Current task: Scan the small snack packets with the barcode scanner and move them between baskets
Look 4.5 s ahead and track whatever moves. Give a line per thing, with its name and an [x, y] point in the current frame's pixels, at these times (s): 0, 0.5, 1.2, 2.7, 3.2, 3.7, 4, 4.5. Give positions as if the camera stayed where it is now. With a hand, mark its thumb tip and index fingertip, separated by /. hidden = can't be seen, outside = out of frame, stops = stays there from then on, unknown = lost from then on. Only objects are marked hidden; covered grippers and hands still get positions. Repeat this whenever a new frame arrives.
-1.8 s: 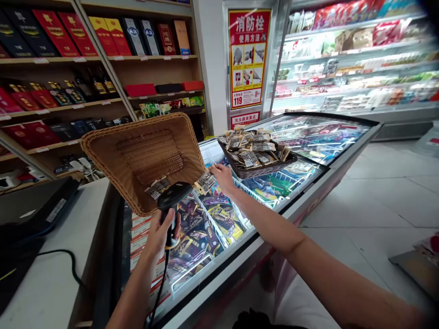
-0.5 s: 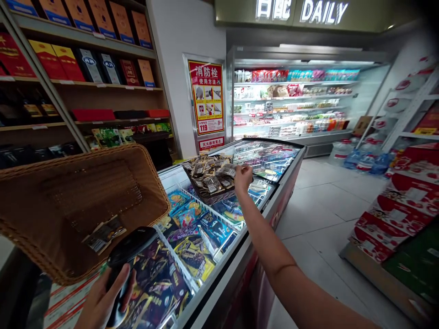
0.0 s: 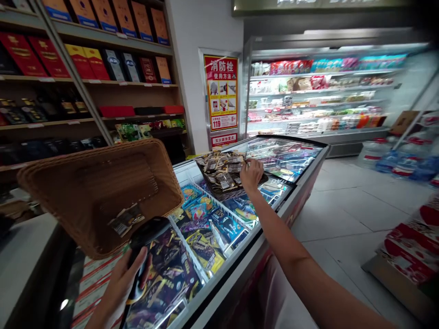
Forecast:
black and yellow barcode scanner: [144, 241] [83, 251] [103, 246] [148, 243] [147, 244] [143, 240] [140, 242] [74, 253]
small gold-edged snack packet: [132, 216] [130, 222] [162, 216] [185, 206] [189, 195] [242, 159] hidden hidden
left hand: [153, 249]/[147, 263] [85, 249]/[99, 249] [104, 245]/[117, 247] [150, 254]/[149, 276] [153, 254]/[149, 273] [144, 251]/[142, 270] [148, 250]/[143, 266] [88, 247]/[97, 254]
right hand: [244, 163]/[244, 162] [137, 223]/[142, 220] [168, 199]/[170, 202] [192, 186]/[194, 191] [196, 182]/[198, 180] [242, 158]/[245, 155] [240, 164]/[242, 161] [138, 217]/[146, 218]

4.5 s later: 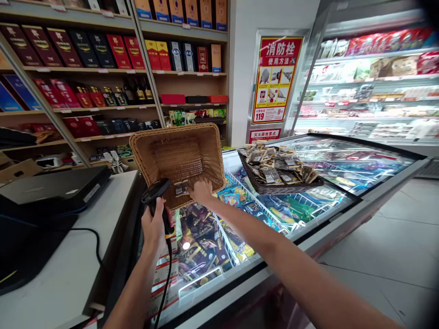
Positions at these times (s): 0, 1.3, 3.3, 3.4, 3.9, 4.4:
black and yellow barcode scanner: [156, 197] [167, 198] [199, 204] [198, 204] [197, 206] [192, 204]
small gold-edged snack packet: [182, 189] [215, 182] [274, 162] hidden hidden hidden
left hand: [166, 196]/[166, 204] [174, 198]/[174, 204] [203, 212]/[193, 227] [202, 210]/[193, 226] [204, 215]/[195, 226] [196, 209]/[189, 221]
right hand: [188, 187]/[192, 189] [212, 186]/[218, 181] [265, 165]/[266, 161] [264, 165]/[266, 158] [264, 167]/[267, 164] [261, 168]/[266, 163]

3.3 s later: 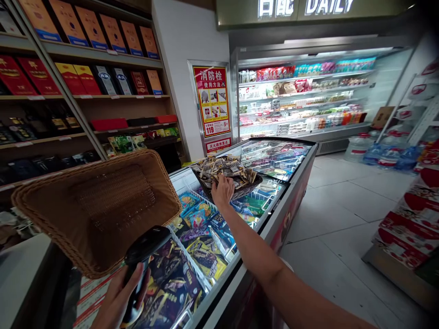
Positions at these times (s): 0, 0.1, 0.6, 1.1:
black and yellow barcode scanner: [143, 253] [142, 254] [142, 256] [133, 258]
left hand: [148, 262]/[140, 286] [146, 261]/[140, 285] [150, 265]/[143, 283] [137, 264]/[134, 281]

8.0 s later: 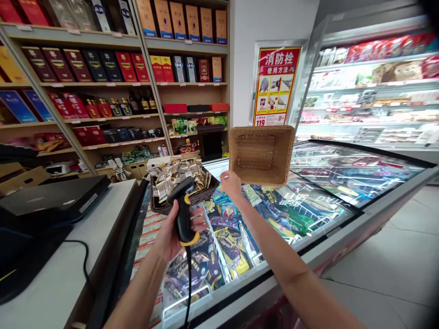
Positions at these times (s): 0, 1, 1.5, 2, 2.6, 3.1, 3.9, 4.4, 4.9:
black and yellow barcode scanner: [182, 203] [190, 216] [200, 217] [204, 220] [207, 221] [208, 221] [206, 219] [194, 212] [186, 209]
small gold-edged snack packet: hidden [222, 172] [233, 188] [229, 192] [230, 191] [232, 190] [253, 172] stops
left hand: [180, 203]/[190, 208] [198, 217]/[196, 223] [209, 224]/[204, 237] [213, 229]/[207, 241] [216, 232]/[208, 245] [215, 231]/[208, 246] [214, 228]/[208, 240] [201, 220]/[198, 230] [194, 216]/[190, 223]
right hand: [221, 176]/[220, 178] [229, 170]/[228, 175] [242, 174]/[243, 182] [238, 179]/[238, 185] [240, 178]/[239, 185] [241, 177]/[241, 184] [244, 180]/[246, 179] [220, 182]/[220, 184] [225, 172]/[222, 174]

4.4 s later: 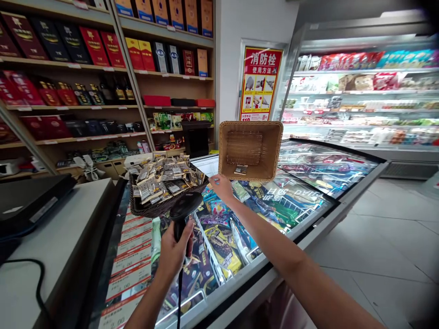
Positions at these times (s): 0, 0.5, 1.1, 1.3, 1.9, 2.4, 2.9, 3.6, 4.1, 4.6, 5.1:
black and yellow barcode scanner: [183, 212] [173, 209] [180, 208] [194, 215] [199, 217] [199, 217] [199, 216] [197, 216] [168, 206] [161, 205] [177, 209]
small gold-edged snack packet: hidden [204, 165] [216, 194] [217, 195] [220, 193] [220, 193] [222, 192] [236, 168] stops
small gold-edged snack packet: hidden hidden hidden hidden hidden hidden hidden hidden hidden [182, 166] [221, 182]
left hand: [193, 220]/[189, 232] [184, 216]/[179, 225] [193, 219]/[184, 222] [204, 230]/[191, 233] [207, 234]/[194, 239] [209, 232]/[197, 236] [207, 232]/[195, 238] [206, 229]/[195, 236] [182, 214]/[174, 223] [176, 210]/[168, 221] [189, 217]/[181, 225]
right hand: [209, 179]/[210, 181] [215, 168]/[212, 170] [223, 179]/[223, 183] [223, 178]/[223, 183] [229, 175]/[228, 180] [229, 175]/[228, 180] [230, 174]/[229, 180] [225, 176]/[229, 172] [198, 174]/[197, 173] [181, 169]/[184, 165] [219, 175]/[221, 177]

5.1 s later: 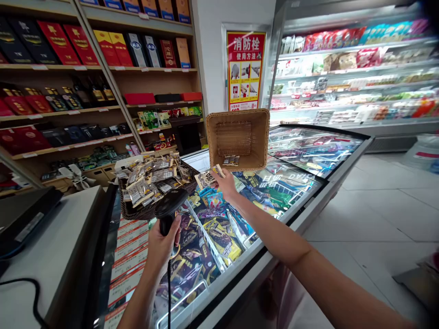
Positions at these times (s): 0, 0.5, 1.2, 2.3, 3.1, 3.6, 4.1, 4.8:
black and yellow barcode scanner: [169, 209] [172, 208] [176, 209] [176, 210] [144, 210] [151, 210] [182, 211] [184, 211]
small gold-edged snack packet: [208, 177] [215, 175] [208, 177] [241, 164] [245, 160] stops
small gold-edged snack packet: hidden hidden hidden hidden [164, 176] [206, 171] [213, 182] [212, 186]
left hand: [181, 216]/[175, 224] [185, 216]/[178, 225] [188, 217]/[181, 225] [190, 224]/[180, 228] [160, 212]/[158, 225] [167, 212]/[163, 224] [194, 224]/[184, 233] [197, 224]/[187, 232]
right hand: [208, 170]/[212, 172] [211, 172]/[220, 168] [214, 168]/[216, 170] [236, 166]/[241, 164] [171, 183]/[165, 174] [205, 163]/[204, 168] [217, 174]/[220, 172] [214, 177]/[217, 174]

